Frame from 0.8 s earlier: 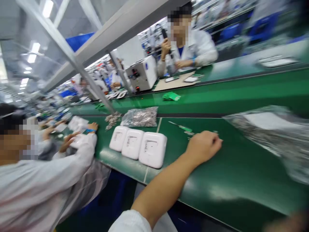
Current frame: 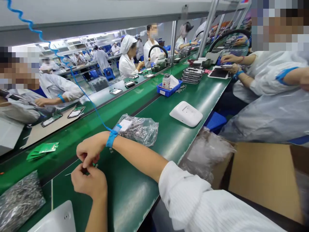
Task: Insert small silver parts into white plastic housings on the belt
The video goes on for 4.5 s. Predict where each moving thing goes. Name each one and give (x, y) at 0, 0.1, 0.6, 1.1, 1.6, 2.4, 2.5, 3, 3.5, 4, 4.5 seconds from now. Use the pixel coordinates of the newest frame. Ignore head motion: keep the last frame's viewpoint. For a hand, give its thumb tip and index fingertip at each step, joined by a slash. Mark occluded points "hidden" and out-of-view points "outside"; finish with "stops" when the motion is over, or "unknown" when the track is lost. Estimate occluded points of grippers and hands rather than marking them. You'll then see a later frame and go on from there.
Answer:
white plastic housing: (186, 114) (186, 114) (186, 114) (183, 115) (159, 152) (140, 179) (140, 178) (137, 182) (132, 193) (133, 194) (137, 189)
left hand: (89, 162)/(88, 165) (87, 163)/(86, 163) (115, 156)/(115, 156) (115, 156)/(115, 157) (115, 157)/(116, 158) (115, 156)/(116, 158) (115, 156)/(116, 158) (114, 156)/(116, 158) (114, 157)/(117, 158) (115, 158)/(117, 158) (115, 159)/(117, 159)
right hand: (83, 162)/(91, 156) (88, 157)/(91, 154) (123, 144)/(123, 144) (184, 112)/(184, 113) (157, 147)/(158, 147) (139, 172)/(138, 173) (140, 176)/(138, 175) (136, 178)/(139, 181) (131, 176)/(133, 170) (130, 178)/(129, 178) (133, 174)/(129, 182)

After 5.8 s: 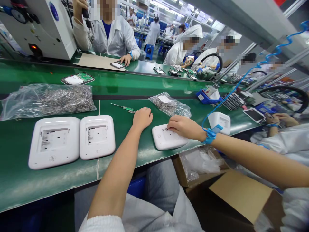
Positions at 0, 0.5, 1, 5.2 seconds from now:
white plastic housing: (169, 136) (169, 136) (169, 136) (134, 137)
left hand: (151, 114)/(150, 115) (150, 114)/(150, 115) (150, 114)/(150, 115) (135, 132)/(129, 135)

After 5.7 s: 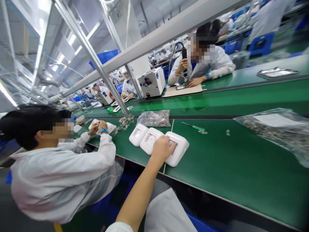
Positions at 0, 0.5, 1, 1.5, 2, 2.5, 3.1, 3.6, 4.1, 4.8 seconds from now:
white plastic housing: (175, 148) (151, 141) (154, 140) stops
white plastic housing: hidden hidden hidden outside (275, 177) (274, 178) (275, 178) (273, 177) (271, 176) (278, 175)
left hand: (174, 144)/(169, 144) (164, 136)/(166, 136) (230, 149)/(234, 155) (226, 144)/(228, 147) (226, 143)/(226, 145) (263, 192)/(264, 182) (267, 196)/(262, 185) (268, 194)/(262, 184) (266, 191)/(265, 183) (263, 190)/(262, 182)

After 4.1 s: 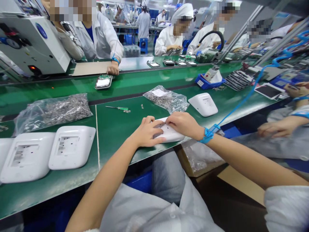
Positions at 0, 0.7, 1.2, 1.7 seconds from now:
right hand: (169, 122)/(168, 125) (184, 120)/(184, 121) (185, 119)/(187, 120) (170, 127)/(167, 126)

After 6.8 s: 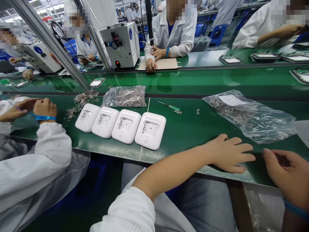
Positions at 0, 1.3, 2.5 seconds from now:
white plastic housing: (304, 131) (257, 152) (240, 163)
left hand: (242, 164)/(248, 157) (224, 124)/(221, 127) (246, 161)/(228, 154)
right hand: (264, 148)/(267, 152) (246, 142)/(233, 143) (188, 107)/(190, 107)

